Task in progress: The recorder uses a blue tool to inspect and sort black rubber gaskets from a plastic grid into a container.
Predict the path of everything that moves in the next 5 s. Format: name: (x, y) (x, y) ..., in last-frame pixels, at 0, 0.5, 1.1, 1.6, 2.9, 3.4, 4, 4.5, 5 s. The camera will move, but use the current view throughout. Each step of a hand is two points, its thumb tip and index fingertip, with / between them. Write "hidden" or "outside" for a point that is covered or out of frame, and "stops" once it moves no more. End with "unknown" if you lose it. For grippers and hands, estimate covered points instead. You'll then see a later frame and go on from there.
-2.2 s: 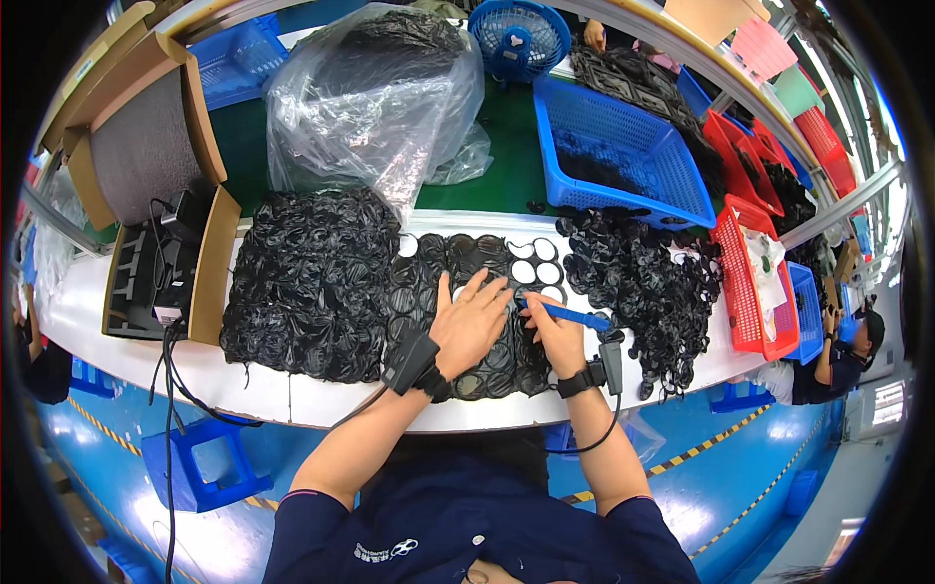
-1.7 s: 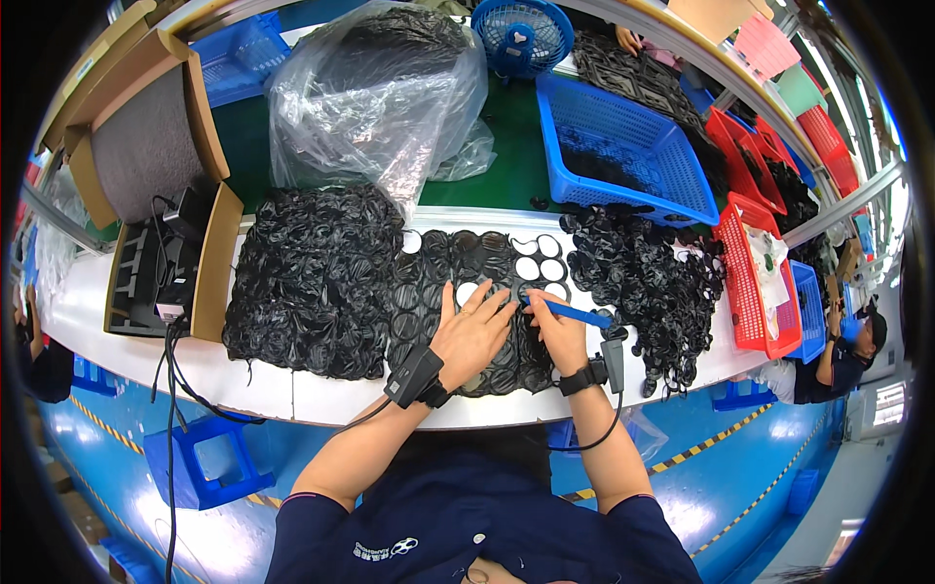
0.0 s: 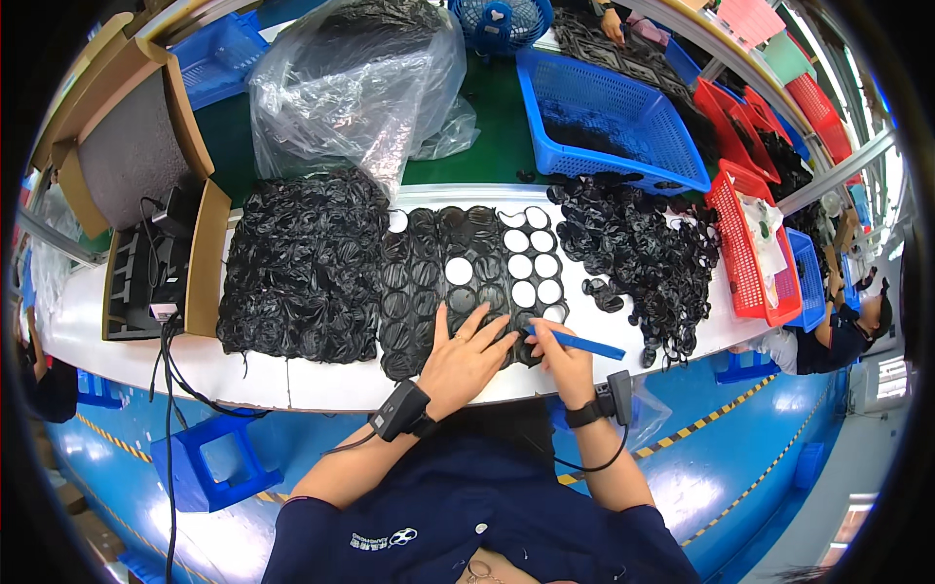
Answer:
blue pen-like tool: (581, 343) (572, 348) (579, 369) (560, 387) (623, 356) (617, 348) (620, 352) (607, 357) (622, 355)
round black rubber gasket: hidden hidden (525, 349) (523, 351) (586, 321) (584, 320) (592, 321) (592, 318) (576, 316)
left hand: (501, 355)/(512, 333) (500, 359)/(511, 337) (493, 373)/(510, 355) (494, 376)/(511, 357) (539, 351)/(554, 336) (550, 334)/(569, 324) (550, 334)/(571, 325) (554, 334)/(573, 324) (569, 327)/(561, 315)
right hand: (540, 327)/(531, 323) (529, 333)/(526, 325) (538, 353)/(532, 346) (530, 357)/(531, 344) (590, 332)/(587, 324) (586, 328)/(584, 322) (613, 324)/(616, 315) (594, 328)/(596, 317) (590, 323)/(584, 308)

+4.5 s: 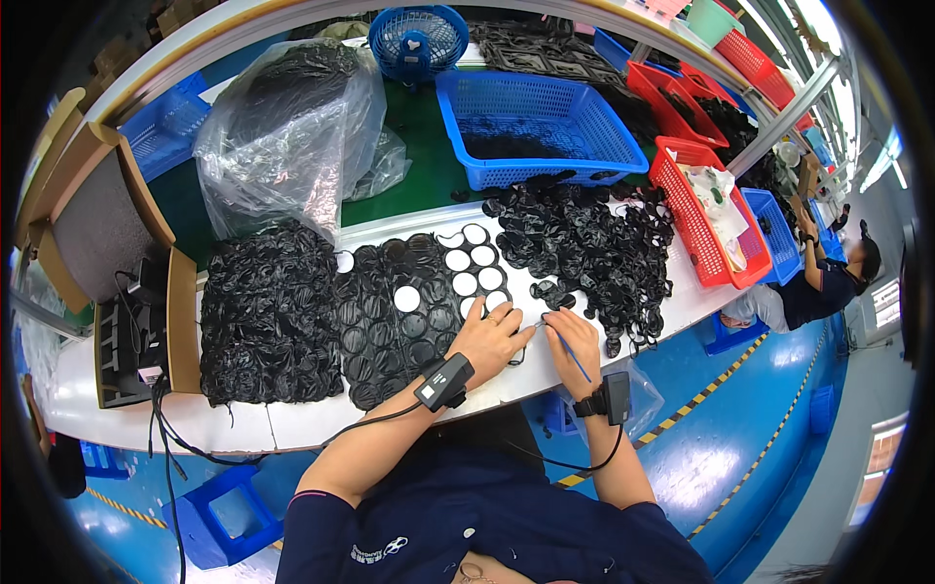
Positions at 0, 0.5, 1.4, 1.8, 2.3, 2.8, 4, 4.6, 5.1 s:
blue pen-like tool: (570, 353) (579, 349) (564, 357) (575, 359) (592, 342) (617, 326) (516, 387) (564, 344) (511, 351)
round black rubber gasket: (548, 318) (526, 320) (520, 328) (528, 329) (538, 315) (567, 303) hidden hidden hidden
left hand: (513, 341)/(530, 328) (520, 332)/(510, 322) (481, 159)/(475, 161) (488, 150)/(486, 146) (476, 147)/(484, 132) (465, 197)/(466, 174) (435, 405)/(443, 387) (436, 406)/(443, 389) (450, 393)/(446, 367)
right hand: (551, 328)/(551, 317) (539, 324)/(532, 311) (532, 334)/(526, 325) (544, 334)/(538, 323) (562, 315)/(551, 307) (585, 301)/(576, 297) (470, 383)/(467, 374) (537, 323)/(538, 309) (466, 348)/(461, 340)

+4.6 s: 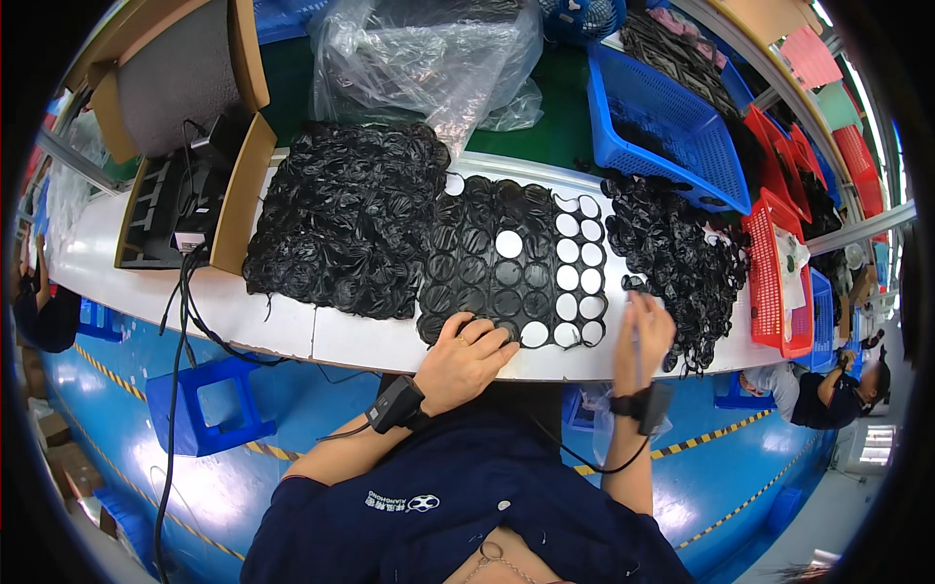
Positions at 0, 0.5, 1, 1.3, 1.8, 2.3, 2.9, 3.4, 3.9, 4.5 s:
blue pen-like tool: (637, 343) (587, 332) (583, 335) (582, 335) (661, 311) (590, 294) (589, 298) (619, 276) (583, 264) (658, 267)
round black rubber gasket: (536, 304) (535, 304) (534, 306) (534, 306) (627, 279) hidden hidden hidden hidden hidden
round black rubber gasket: (536, 274) (536, 274) (536, 274) (536, 274) (536, 274) (538, 277) (540, 277) (570, 254) hidden hidden
round black rubber gasket: (538, 247) (538, 247) (538, 247) (538, 247) (538, 247) (538, 247) (538, 247) (538, 247) (538, 252) (653, 233)
left hand: (497, 361)/(513, 347) (515, 352)/(521, 326) (514, 352)/(521, 327) (515, 352)/(521, 327) (513, 349)/(520, 326) (519, 325)/(523, 292) (521, 326)/(525, 293) (521, 299)/(523, 272) (521, 293)/(522, 263) (519, 292)/(524, 264)
right hand: (620, 314)/(625, 301) (547, 313)/(541, 304) (542, 319)/(539, 309) (539, 319)/(538, 309) (625, 284)/(622, 277) (544, 282)/(540, 278) (542, 285)/(540, 278) (581, 254)/(574, 248) (540, 251)/(536, 246) (647, 238)/(652, 229)

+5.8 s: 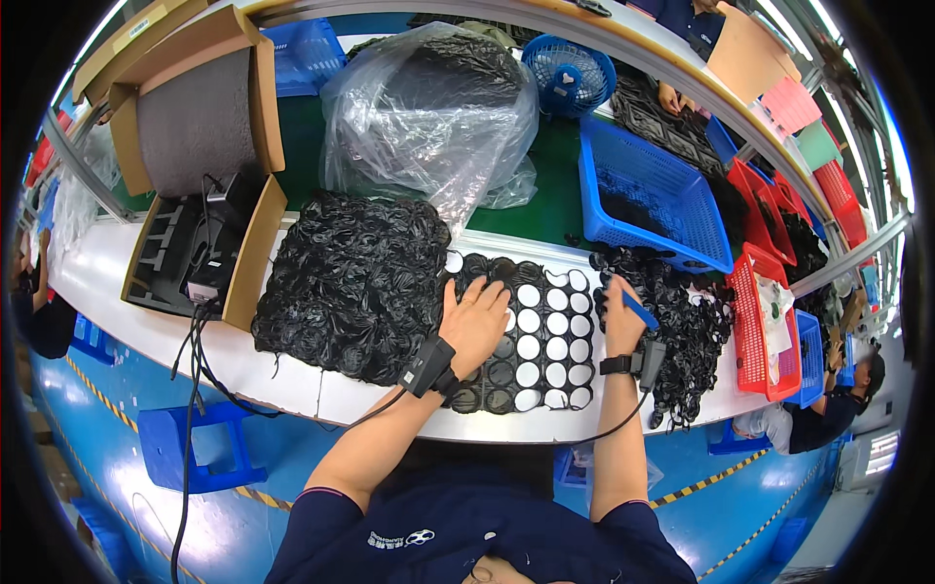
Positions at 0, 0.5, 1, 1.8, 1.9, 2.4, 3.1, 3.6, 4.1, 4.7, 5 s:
blue pen-like tool: (637, 310) (566, 280) (638, 292) (554, 280) (551, 280) (545, 279) (566, 305) (549, 306) (616, 295) (549, 365) (546, 364)
round black rubber gasket: (529, 273) (526, 271) (629, 263) hidden hidden hidden hidden hidden hidden hidden hidden
round black rubber gasket: (503, 269) (503, 269) (503, 269) (503, 269) (499, 268) (499, 266) (506, 291) hidden hidden hidden hidden
right hand: (608, 279)/(609, 274) (529, 269)/(523, 267) (618, 266)/(622, 259) (515, 268)/(508, 265) (510, 269)/(505, 267) (505, 271)/(503, 268) (523, 291)/(520, 287) (505, 296)/(503, 291) (606, 280)/(609, 274) (506, 352)/(501, 348) (506, 352)/(502, 345)

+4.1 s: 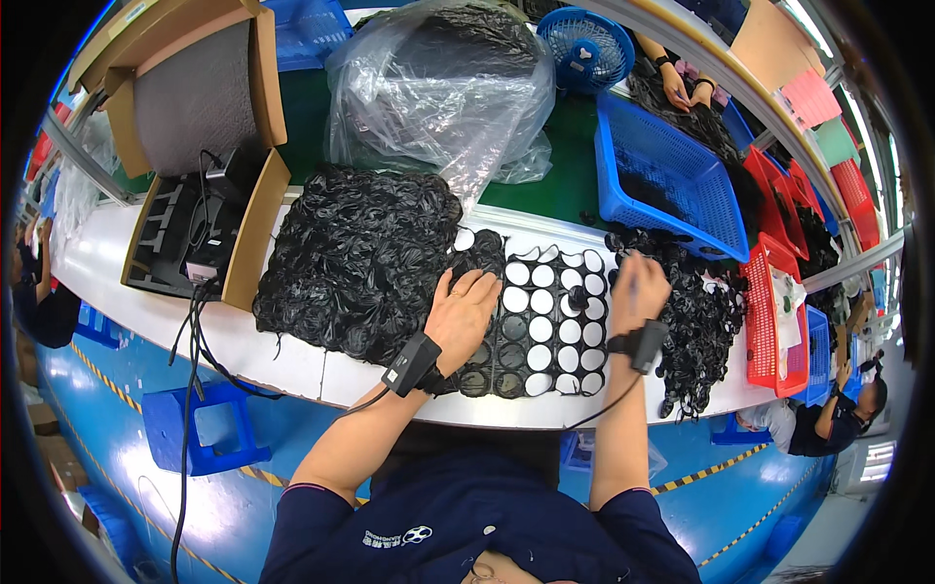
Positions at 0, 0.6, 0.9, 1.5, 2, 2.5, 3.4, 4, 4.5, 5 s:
blue pen-like tool: (634, 282) (563, 350) (560, 349) (552, 360) (595, 348) (694, 345) (556, 380) (575, 408) (555, 410) (631, 390)
round black rubber gasket: (513, 327) (515, 327) (514, 327) (515, 328) (577, 296) (671, 317) hidden hidden hidden hidden
round black rubber gasket: (508, 384) (508, 384) (508, 384) (508, 384) (508, 384) (508, 384) (508, 384) (510, 383) (511, 385) (591, 357)
left hand: (487, 310)/(500, 286) (486, 367)/(497, 345) (486, 367)/(497, 345) (488, 366)/(499, 345) (485, 365)/(495, 344) (485, 364)/(495, 344) (480, 382)/(498, 366) (472, 399)/(495, 385) (471, 399)/(496, 388) (467, 401)/(487, 392)
right hand: (625, 266)/(627, 259) (519, 335)/(514, 330) (519, 334)/(515, 328) (515, 337)/(517, 325) (580, 320)/(580, 306) (670, 319)/(670, 314) (514, 367)/(514, 357) (529, 386)/(525, 374) (511, 393)/(509, 382) (597, 360)/(596, 349)

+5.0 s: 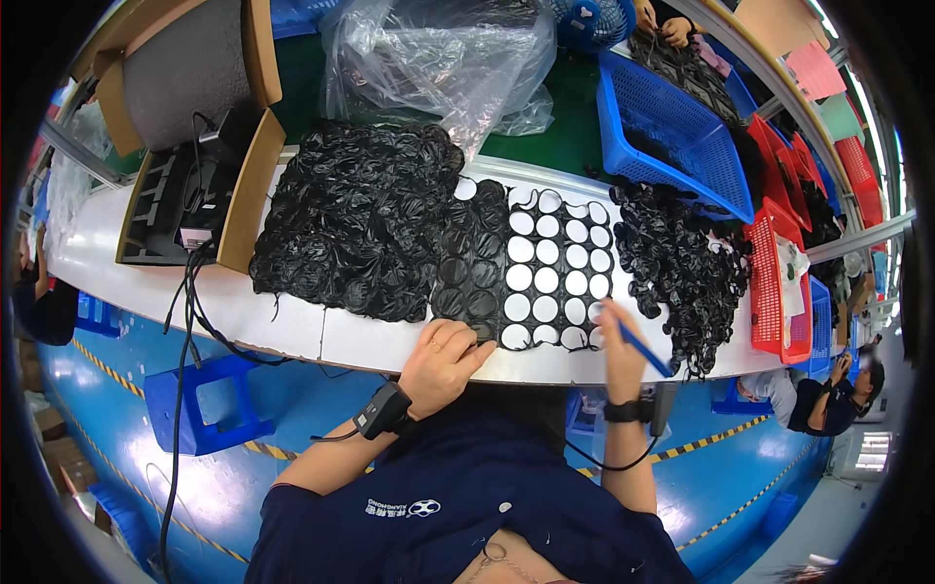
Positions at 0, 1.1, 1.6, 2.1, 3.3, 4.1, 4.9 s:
blue pen-like tool: (640, 346) (537, 355) (538, 354) (539, 354) (534, 363) (547, 359) (510, 381)
left hand: (472, 357)/(493, 346) (447, 346)/(457, 334) (468, 340)/(468, 334) (459, 354)/(456, 353) (440, 369)/(463, 342) stops
right hand: (605, 315)/(603, 304) (488, 344)/(485, 331) (491, 342)/(487, 331) (490, 342)/(487, 331) (486, 353)/(483, 340) (497, 345)/(494, 332) (483, 351)/(482, 336)

